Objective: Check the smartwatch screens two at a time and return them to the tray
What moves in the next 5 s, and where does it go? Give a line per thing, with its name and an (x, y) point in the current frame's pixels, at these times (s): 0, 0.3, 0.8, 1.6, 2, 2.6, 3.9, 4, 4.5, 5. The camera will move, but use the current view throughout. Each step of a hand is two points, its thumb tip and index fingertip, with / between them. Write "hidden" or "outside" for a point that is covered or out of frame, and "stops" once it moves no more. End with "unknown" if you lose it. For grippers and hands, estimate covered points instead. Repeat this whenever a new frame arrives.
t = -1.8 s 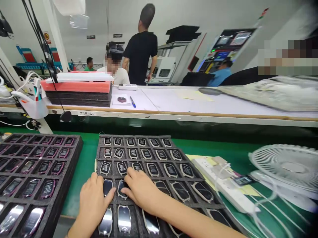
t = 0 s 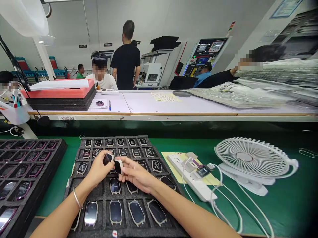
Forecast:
silver smartwatch: (107, 159) (110, 162) (110, 166) stops
silver smartwatch: (118, 166) (123, 168) stops
left hand: (113, 162)/(112, 156) (114, 166)/(114, 158) (114, 170)/(115, 161) (115, 170)/(115, 162) (116, 170)/(115, 162) (116, 169)/(115, 162) stops
right hand: (120, 167)/(115, 159) (127, 170)/(119, 161) (128, 169)/(120, 161) stops

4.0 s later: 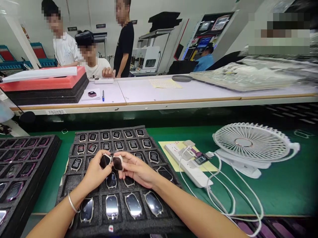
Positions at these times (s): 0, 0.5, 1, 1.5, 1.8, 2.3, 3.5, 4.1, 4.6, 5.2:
silver smartwatch: (118, 163) (118, 163) (118, 162) (117, 162) (117, 163) (117, 163) (118, 162) (118, 164) (121, 162) (123, 173)
left hand: (111, 163)/(110, 155) (111, 164)/(111, 155) (111, 162)/(110, 154) (111, 163)/(109, 154) (112, 162)/(110, 154) (111, 163)/(110, 153) (112, 162)/(111, 153) (111, 164)/(111, 154) (109, 153)/(109, 149) (104, 149)/(112, 157)
right hand: (122, 164)/(115, 156) (121, 163)/(115, 155) (122, 163)/(115, 154) (121, 163)/(114, 155) (121, 163)/(115, 156) (121, 163)/(115, 156) (122, 163)/(116, 155) (122, 164)/(116, 157) (124, 154)/(118, 155) (121, 158)/(117, 168)

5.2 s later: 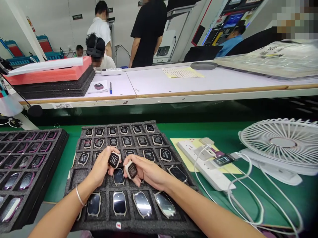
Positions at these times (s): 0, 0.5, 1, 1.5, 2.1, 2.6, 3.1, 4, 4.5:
silver smartwatch: (131, 170) (131, 170) (130, 160) (131, 156) stops
left hand: (111, 145)/(119, 153) (110, 146)/(119, 153) (111, 146)/(117, 148) (118, 158)/(117, 148) (119, 159)/(118, 149) (120, 159)/(118, 149) (119, 159)/(118, 150) (118, 162)/(120, 152) (120, 157)/(119, 151)
right hand: (129, 154)/(125, 165) (129, 155)/(124, 166) (134, 151)/(125, 154) (130, 161)/(126, 149) (129, 158)/(126, 149) (129, 160)/(126, 149) (129, 162)/(125, 149) (129, 157)/(127, 151) (130, 163)/(127, 151)

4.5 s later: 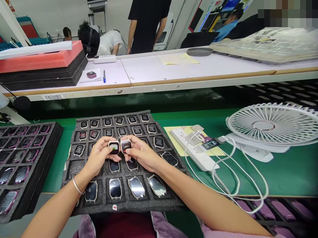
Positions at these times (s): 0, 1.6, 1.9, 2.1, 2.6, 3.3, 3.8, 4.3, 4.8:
silver smartwatch: (114, 147) hidden hidden (95, 179) (100, 158) (104, 159) (105, 158) (111, 147) (111, 146)
silver smartwatch: (126, 145) outside hidden (137, 169) (120, 154) (120, 153) (121, 150) (129, 141) (125, 145)
right hand: (125, 151)/(121, 140) outside unknown

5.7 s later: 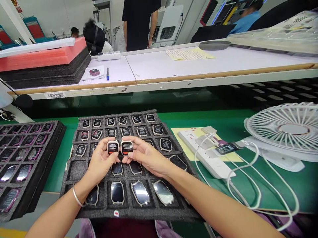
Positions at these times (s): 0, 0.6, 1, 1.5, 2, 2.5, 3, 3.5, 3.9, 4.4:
silver smartwatch: (113, 148) (117, 150) (116, 150) (106, 124) (72, 25) (70, 10) hidden (107, 122) (111, 142) (114, 142)
silver smartwatch: (127, 148) (130, 148) (130, 147) (128, 122) (122, 15) outside hidden (134, 115) (128, 138) (130, 139)
left hand: (120, 153)/(115, 140) (119, 152)/(117, 142) (116, 153)/(117, 141) (105, 127)/(108, 108) (94, 53)/outside (100, 47)/outside unknown
right hand: (127, 154)/(122, 140) (126, 150)/(125, 141) (128, 153)/(125, 140) (130, 110)/(121, 111) (126, 33)/outside (130, 25)/outside unknown

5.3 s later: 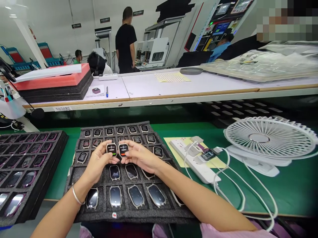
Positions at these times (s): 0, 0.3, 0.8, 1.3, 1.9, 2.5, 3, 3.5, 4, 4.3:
silver smartwatch: (111, 149) (112, 150) (112, 149) (113, 151) (108, 150) (80, 177) stops
silver smartwatch: (124, 149) (125, 147) (123, 146) (124, 147) (118, 150) (89, 178) (91, 177) (93, 177) stops
silver smartwatch: (115, 172) (115, 172) (115, 172) (115, 172) (115, 172) (115, 172) (115, 172) (116, 170) (106, 150) (109, 147)
silver smartwatch: (131, 171) (131, 171) (131, 171) (131, 171) (131, 171) (131, 171) (131, 171) (130, 171) (130, 154) (121, 147)
left hand: (114, 152)/(112, 141) (114, 152)/(111, 140) (114, 155)/(112, 141) (112, 152)/(113, 143) (113, 159)/(109, 142) (77, 183)/(81, 169) (112, 172)/(109, 170) (118, 171)/(116, 169) (113, 156)/(112, 146) (115, 150)/(115, 141)
right hand: (124, 154)/(120, 143) (125, 155)/(121, 142) (126, 155)/(119, 141) (124, 154)/(120, 143) (121, 159)/(116, 140) (94, 183)/(90, 167) (137, 165)/(141, 169) (129, 172)/(135, 170) (126, 157)/(128, 153) (124, 148)/(116, 141)

